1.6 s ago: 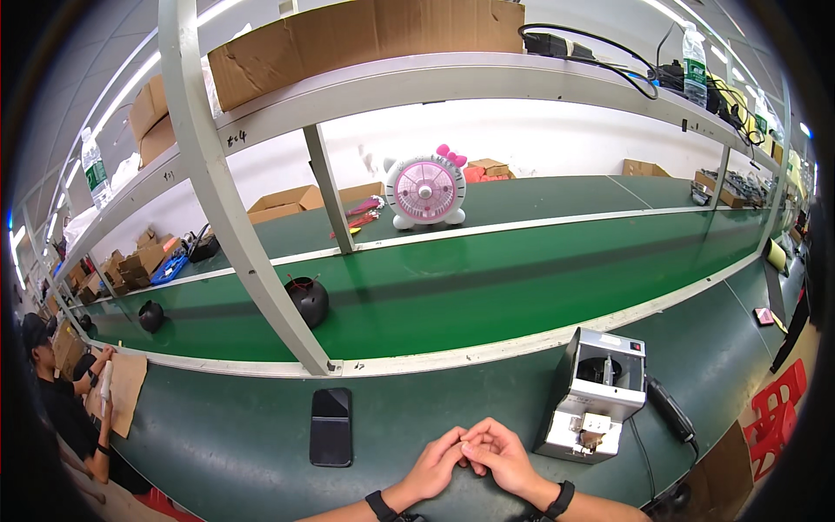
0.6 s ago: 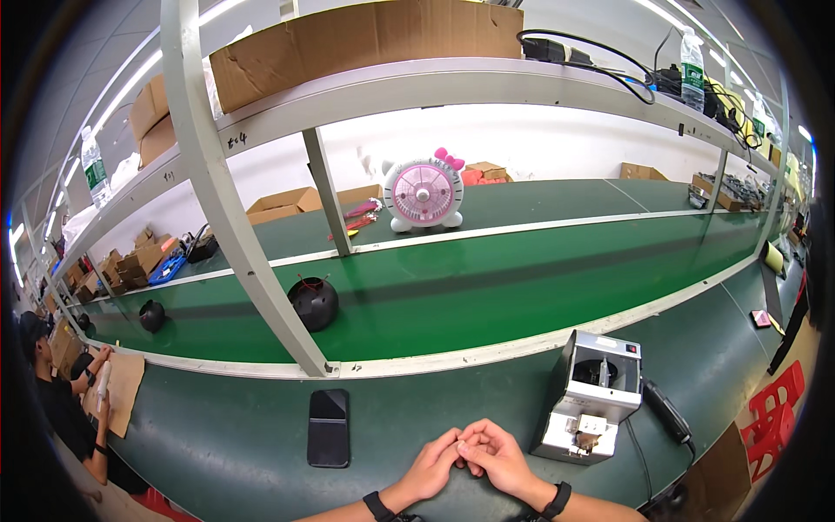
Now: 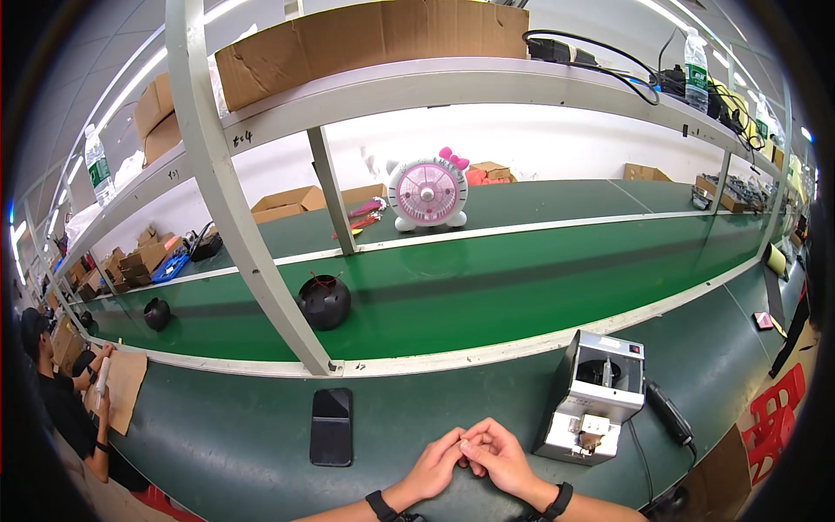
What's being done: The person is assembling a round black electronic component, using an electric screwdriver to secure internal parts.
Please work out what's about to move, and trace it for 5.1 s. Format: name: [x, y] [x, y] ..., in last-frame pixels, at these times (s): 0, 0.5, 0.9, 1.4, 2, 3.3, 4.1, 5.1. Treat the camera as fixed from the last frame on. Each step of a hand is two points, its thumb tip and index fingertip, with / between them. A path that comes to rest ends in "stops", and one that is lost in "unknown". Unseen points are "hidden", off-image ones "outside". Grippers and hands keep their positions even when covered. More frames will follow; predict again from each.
round black housing with red wires: [324, 303] [324, 303] [324, 303] [353, 297] [351, 291] outside [295, 496] [308, 487]
black and yellow electric screwdriver: [669, 414] [669, 414] [669, 414] [669, 414] [658, 407] [697, 413] [539, 469] [529, 463]
left hand: [464, 442]/[474, 443] [463, 441]/[473, 443] [450, 419]/[463, 423] [374, 310]/[348, 298] [358, 297]/[311, 281] [369, 510]/[357, 396] outside/[421, 424] [419, 499]/[409, 417]
right hand: [465, 445]/[466, 439] [466, 443]/[468, 438] [459, 454]/[461, 459] [652, 457]/[653, 448] [658, 426]/[674, 409] [673, 432]/[701, 417] [512, 478]/[529, 433] [486, 487]/[516, 431]

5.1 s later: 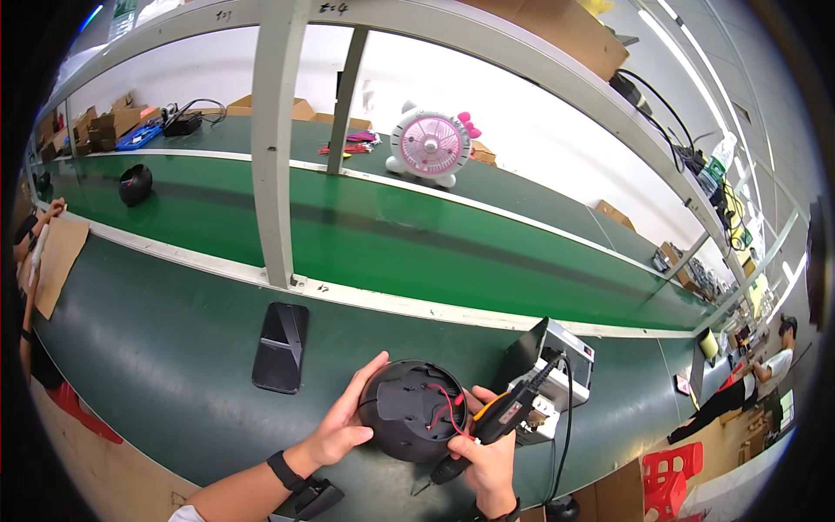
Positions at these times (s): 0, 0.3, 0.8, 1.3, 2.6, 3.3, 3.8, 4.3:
round black housing with red wires: [414, 411] [419, 436] [407, 421] [390, 393] [394, 401] [402, 407] [400, 411] [414, 409]
black and yellow electric screwdriver: [493, 423] [503, 419] [548, 422] [560, 452] [617, 412] [618, 398] [620, 390] [593, 401]
left hand: [383, 442]/[380, 353] [394, 486]/[414, 386] [364, 444]/[388, 371] [332, 403]/[385, 371] [353, 434]/[398, 378] [375, 440]/[393, 372] [393, 460]/[388, 363] [409, 454]/[412, 424]
right hand: [448, 439]/[477, 391] [468, 431]/[481, 391] [518, 423]/[536, 386] [522, 442]/[541, 432] [590, 398]/[605, 381] [594, 392]/[600, 364] [601, 381]/[608, 357] [579, 398]/[574, 371]

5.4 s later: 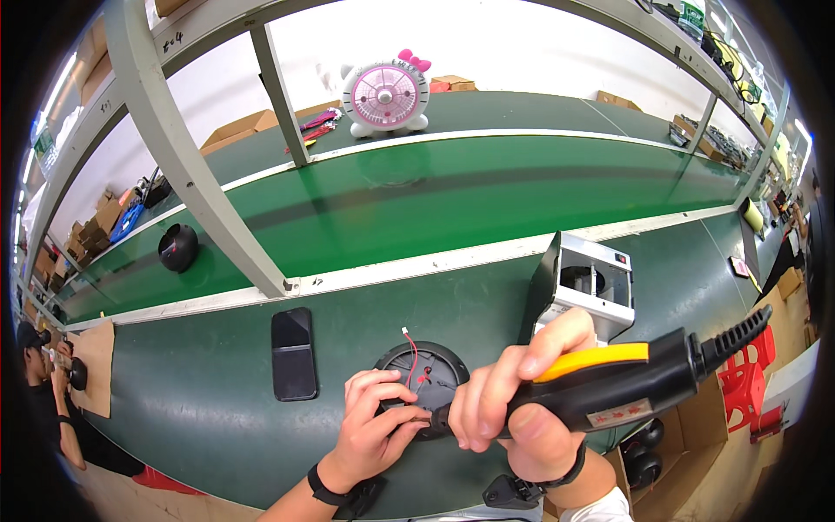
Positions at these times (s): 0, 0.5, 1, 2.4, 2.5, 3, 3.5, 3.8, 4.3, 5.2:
round black housing with red wires: [423, 385] [424, 393] [413, 386] [399, 408] [402, 408] [423, 396] [406, 378] [410, 377] [408, 375] [400, 385]
black and yellow electric screwdriver: [600, 385] [620, 379] [689, 365] [557, 395] [562, 396] [714, 353] [651, 317] [646, 343] [524, 384] [484, 411]
left hand: [424, 424]/[422, 415] [438, 441]/[402, 353] [395, 442]/[381, 331] [374, 412]/[417, 344] [383, 402]/[423, 337] [367, 426]/[415, 356] [363, 403]/[399, 352] [385, 413]/[391, 341] [381, 406]/[391, 340] [362, 416]/[398, 347]
right hand: [523, 421]/[539, 354] [543, 407]/[566, 347] [608, 374]/[632, 317] [438, 419]/[477, 375] [445, 413]/[482, 375] [650, 338]/[662, 304] [610, 312]/[622, 299] [616, 343]/[620, 308] [454, 413]/[493, 326] [377, 444]/[422, 383]

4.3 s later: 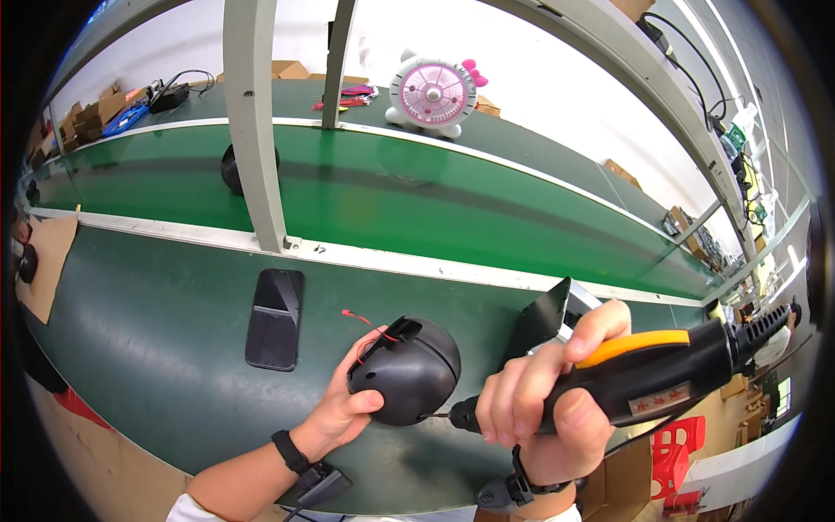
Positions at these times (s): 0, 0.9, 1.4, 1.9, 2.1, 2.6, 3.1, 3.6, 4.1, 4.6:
round black housing with red wires: [406, 371] [404, 379] [409, 375] [408, 374] [414, 378] [415, 381] [419, 383] [424, 398] [423, 395] [498, 454]
black and yellow electric screwdriver: [620, 381] [574, 405] [680, 391] [634, 363] [642, 381] [621, 410] [601, 414] [583, 442] [606, 448] [563, 448]
left hand: [381, 396]/[389, 331] [372, 404]/[399, 340] [382, 400]/[392, 333] [393, 407]/[386, 330] [405, 415]/[388, 330] [422, 433]/[391, 330] [425, 437]/[395, 333] [424, 451]/[405, 346] [415, 437]/[405, 342] [475, 515]/[507, 403]
right hand: [574, 401]/[584, 339] [468, 436]/[499, 380] [653, 367]/[664, 354] [616, 352]/[624, 339] [628, 368]/[631, 345] [630, 403]/[620, 367] [597, 414]/[591, 372] [572, 458]/[573, 416] [602, 468]/[611, 416] [539, 467]/[544, 416]

